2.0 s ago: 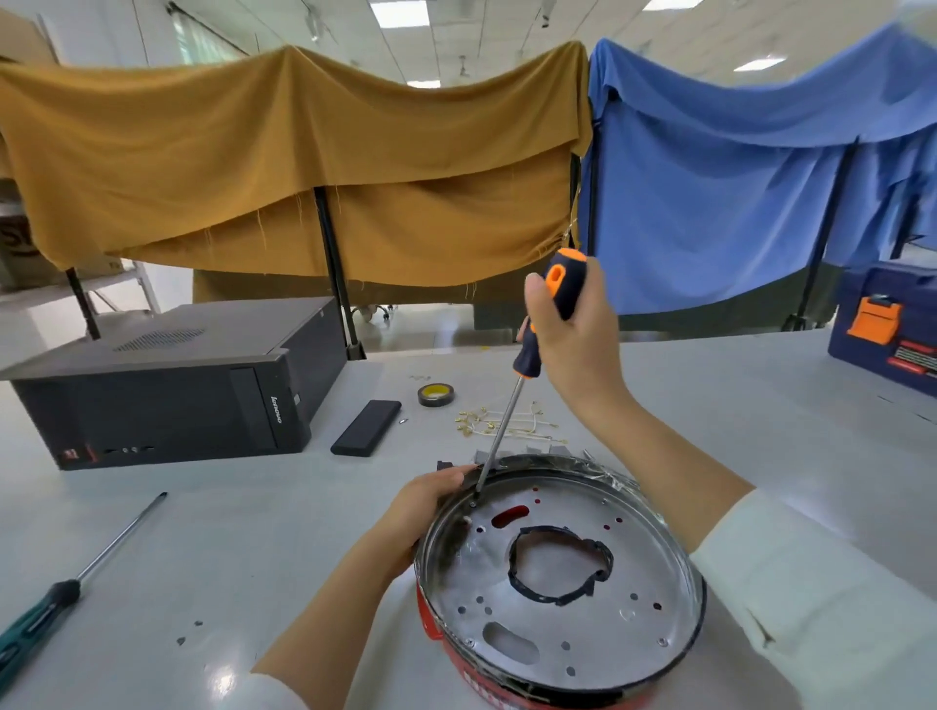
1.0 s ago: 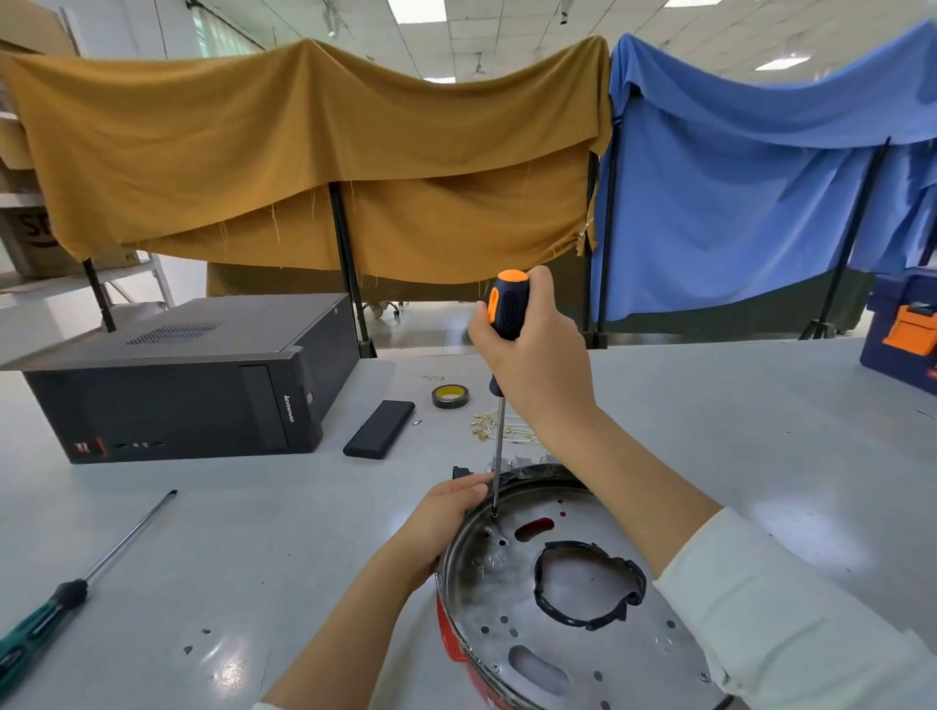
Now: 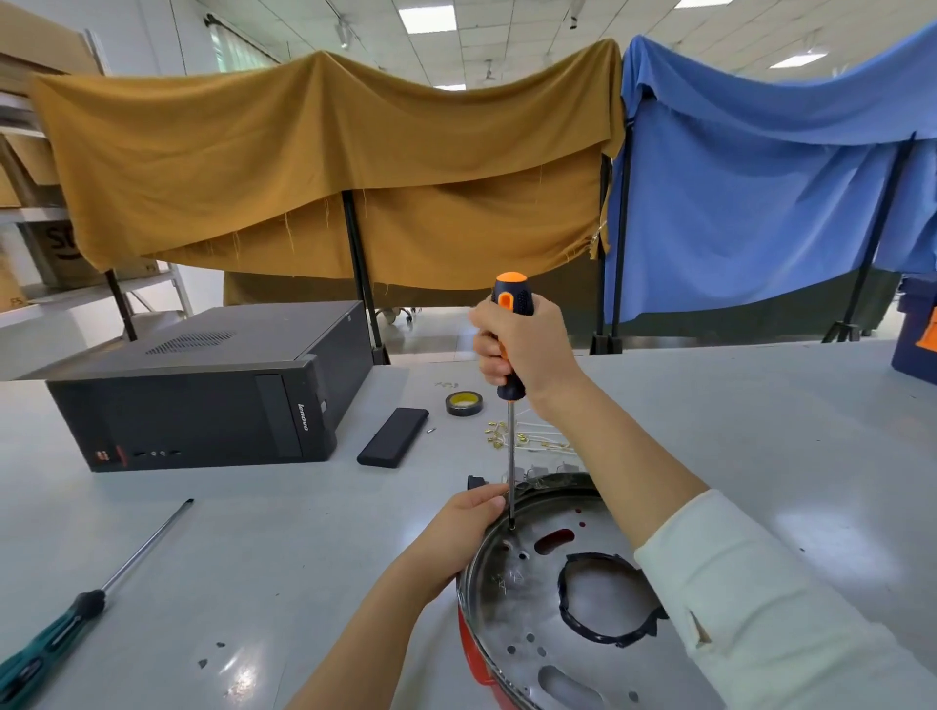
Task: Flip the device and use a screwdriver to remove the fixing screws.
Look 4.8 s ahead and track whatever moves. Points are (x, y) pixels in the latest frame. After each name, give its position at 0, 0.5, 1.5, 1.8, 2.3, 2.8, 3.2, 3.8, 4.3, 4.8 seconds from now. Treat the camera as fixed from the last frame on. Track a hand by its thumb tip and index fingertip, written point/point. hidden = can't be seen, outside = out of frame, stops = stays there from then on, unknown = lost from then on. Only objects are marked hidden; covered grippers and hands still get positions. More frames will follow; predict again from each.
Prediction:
right hand: (472, 322)/(498, 326) (491, 313)/(506, 316) (480, 315)/(499, 316) (474, 308)/(506, 307) (474, 306)/(496, 303) (482, 308)/(509, 304) (455, 314)/(481, 316) (466, 317)/(513, 307) (473, 312)/(509, 311) (468, 317)/(500, 313)

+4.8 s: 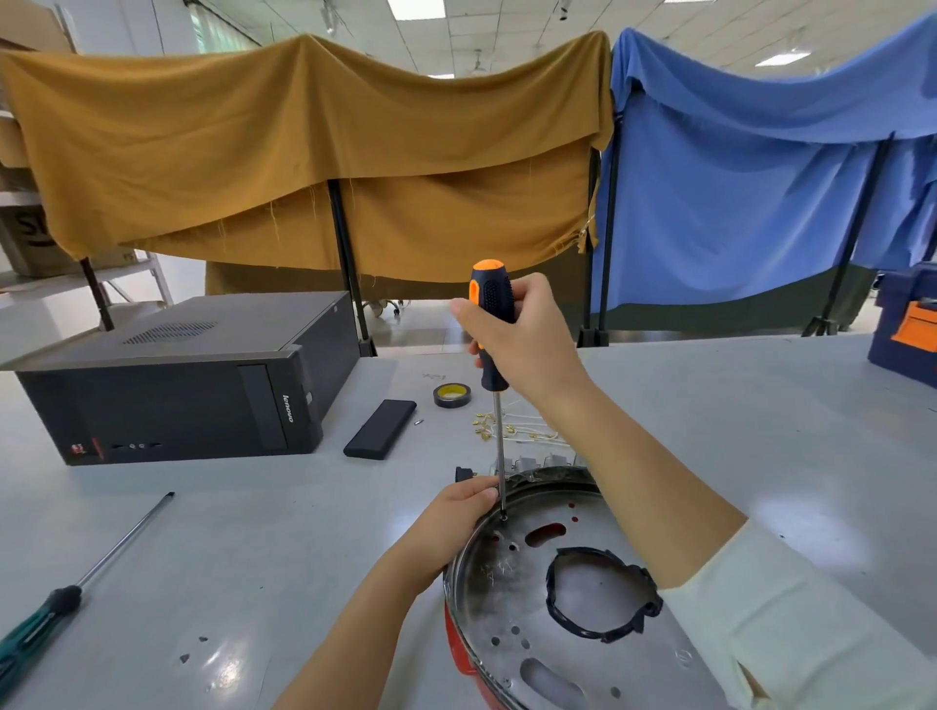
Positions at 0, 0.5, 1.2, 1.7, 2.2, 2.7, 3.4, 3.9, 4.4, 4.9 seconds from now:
right hand: (457, 306)/(490, 302) (451, 310)/(477, 306) (471, 314)/(492, 313) (472, 289)/(479, 310) (469, 310)/(481, 331) (450, 315)/(483, 329) (458, 306)/(500, 308) (473, 304)/(504, 300) (489, 312)/(514, 309) (500, 311)/(500, 310)

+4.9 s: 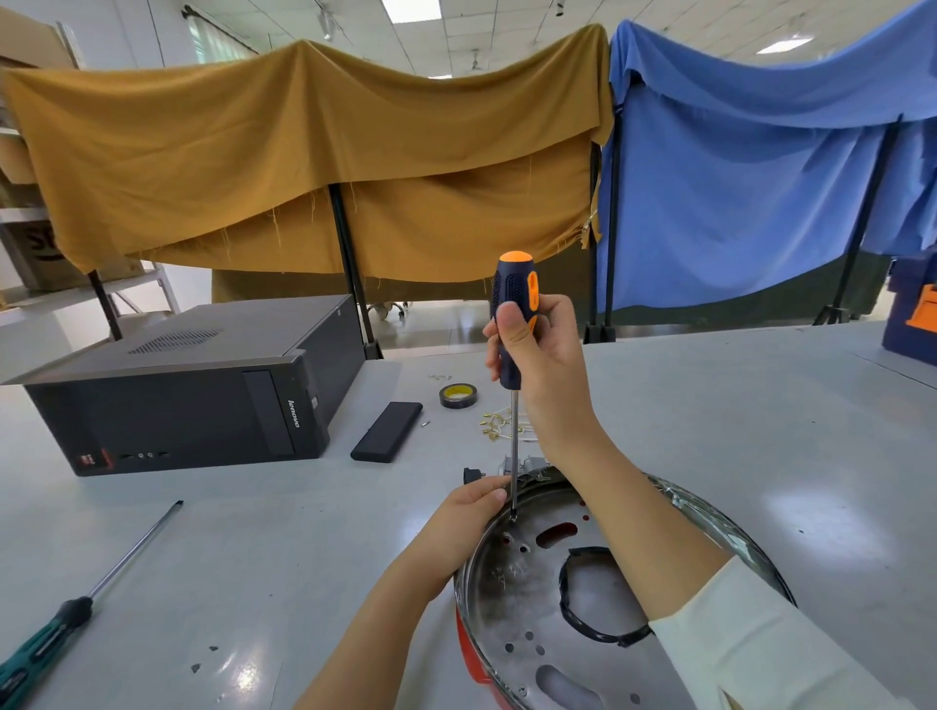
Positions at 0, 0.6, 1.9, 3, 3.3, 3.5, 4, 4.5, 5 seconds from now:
navy and orange screwdriver: (514, 379) (516, 375) (524, 372) (519, 369) (522, 371) (521, 369) (517, 372) (510, 374) (538, 361)
left hand: (498, 490)/(526, 480) (499, 490)/(528, 481) (502, 515)/(523, 494) (519, 514)/(519, 493) (516, 509)/(515, 499) (513, 502)/(510, 500) (515, 500)/(507, 498) (513, 501)/(500, 502) (513, 508)/(506, 502)
right hand: (501, 307)/(502, 306) (518, 297)/(491, 303) (515, 304)/(516, 297) (522, 306)/(503, 308) (505, 316)/(519, 314) (534, 303)/(504, 305) (531, 301)/(497, 308) (486, 328)/(489, 337) (511, 336)/(540, 352)

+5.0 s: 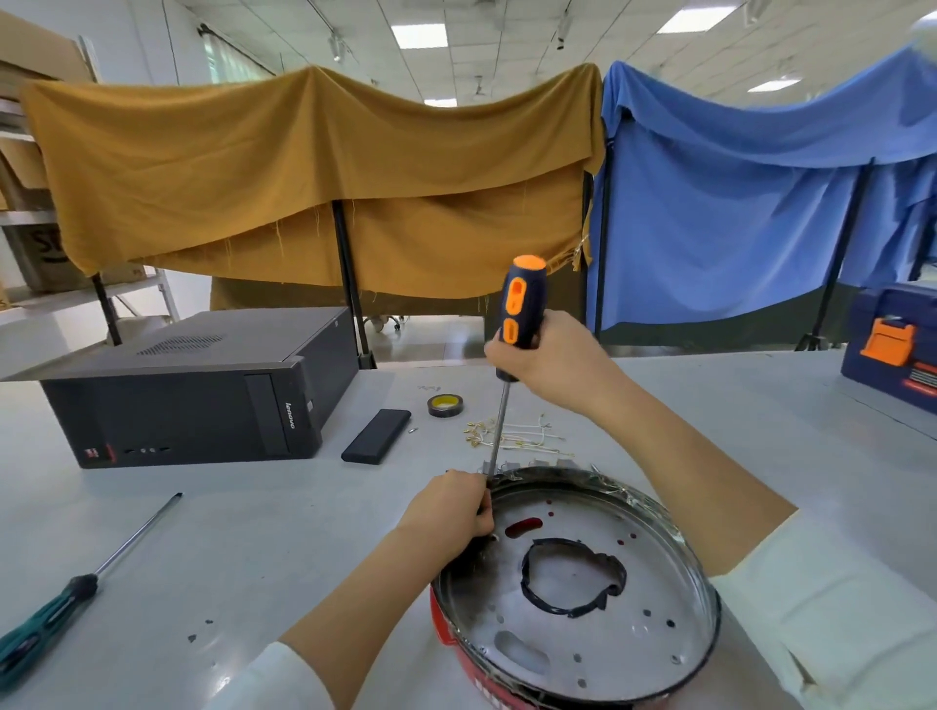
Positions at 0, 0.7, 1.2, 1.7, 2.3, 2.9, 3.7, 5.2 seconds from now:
navy and orange screwdriver: (508, 372) (533, 435) (530, 457) (530, 456) (562, 371) (550, 370) (536, 391) (537, 380)
round red cooker base with metal plate: (575, 589) (582, 597) (584, 604) (584, 602) (522, 598) (521, 585) (525, 591) (531, 589)
small screw: hidden (409, 466) hidden hidden (434, 440) stops
left hand: (487, 505)/(482, 500) (430, 459)/(421, 463) (431, 438)/(437, 441) (446, 422)/(447, 410) (414, 500)/(440, 477) (438, 486)/(462, 470) (436, 493)/(460, 470) (442, 497)/(467, 466)
right hand: (486, 349)/(510, 364) (519, 484)/(511, 451) (525, 484)/(514, 460) (519, 489)/(513, 463) (541, 350)/(564, 379) (529, 321)/(554, 363) (519, 344)/(535, 377) (508, 325)/(524, 331)

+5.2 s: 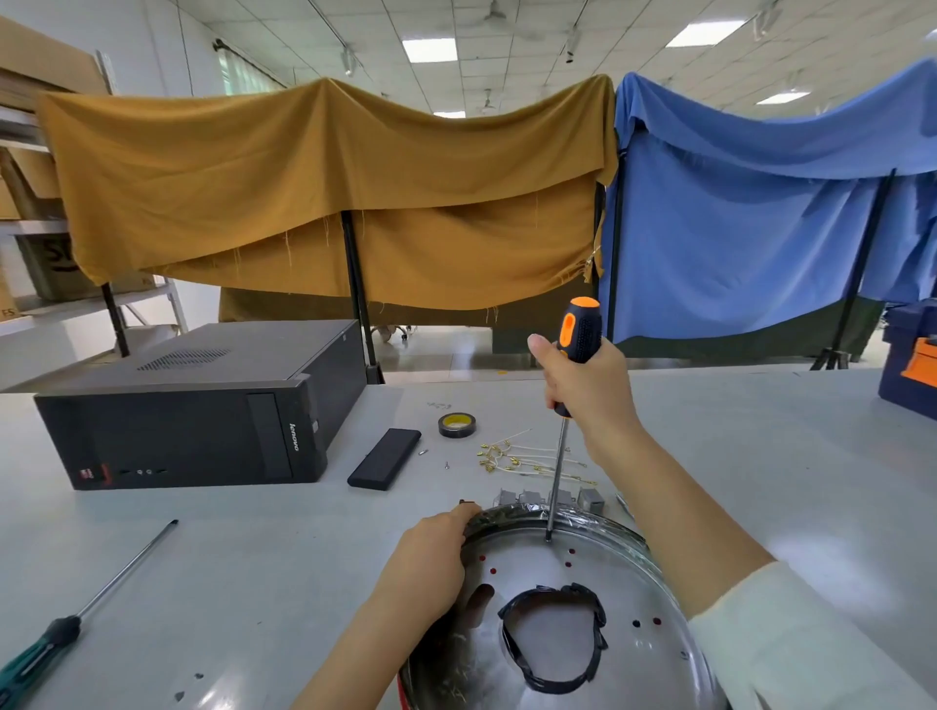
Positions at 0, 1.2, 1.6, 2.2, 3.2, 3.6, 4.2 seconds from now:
navy and orange screwdriver: (565, 408) (525, 425) (555, 405) (557, 414) (564, 423) stops
right hand: (533, 348)/(550, 355) (475, 385)/(488, 383) (512, 332)/(530, 337) (520, 340)/(543, 356) (537, 335)/(553, 357) (552, 333)/(569, 355) (546, 331)/(562, 352)

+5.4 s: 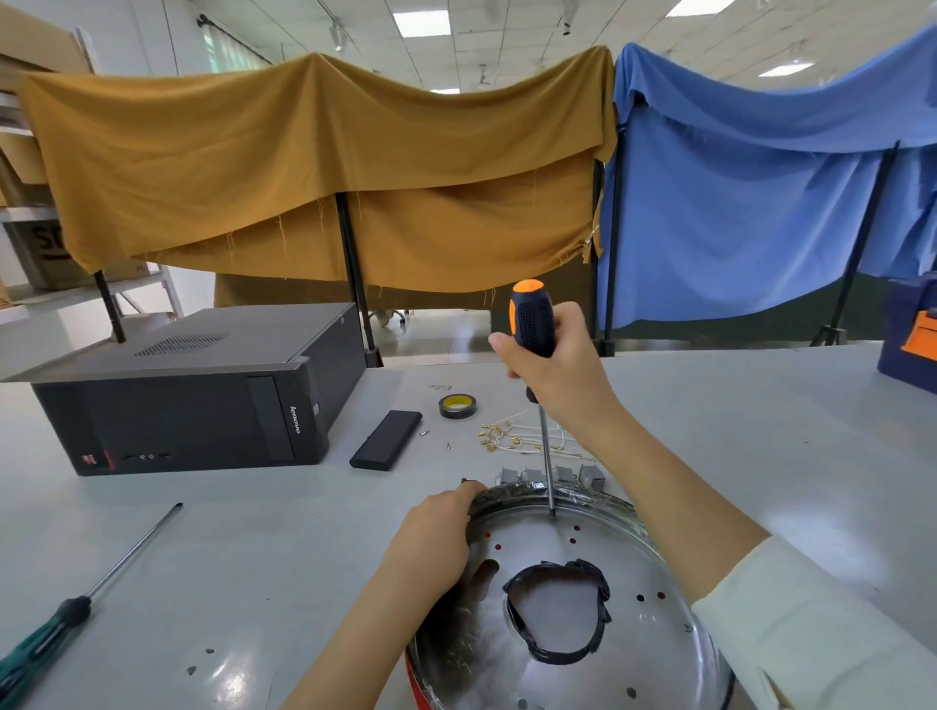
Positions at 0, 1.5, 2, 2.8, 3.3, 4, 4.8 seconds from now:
navy and orange screwdriver: (539, 394) (561, 386) (552, 386) (554, 387) (553, 397) (554, 382) (560, 384)
left hand: (460, 523)/(487, 482) (451, 521)/(485, 480) (456, 521)/(485, 481) (567, 519)/(534, 467) (565, 526)/(536, 473) stops
right hand: (496, 337)/(530, 331) (521, 339)/(542, 342) (512, 326)/(538, 322) (529, 311)/(541, 309) (506, 322)/(539, 336) (519, 315)/(536, 316) (518, 325)/(541, 328)

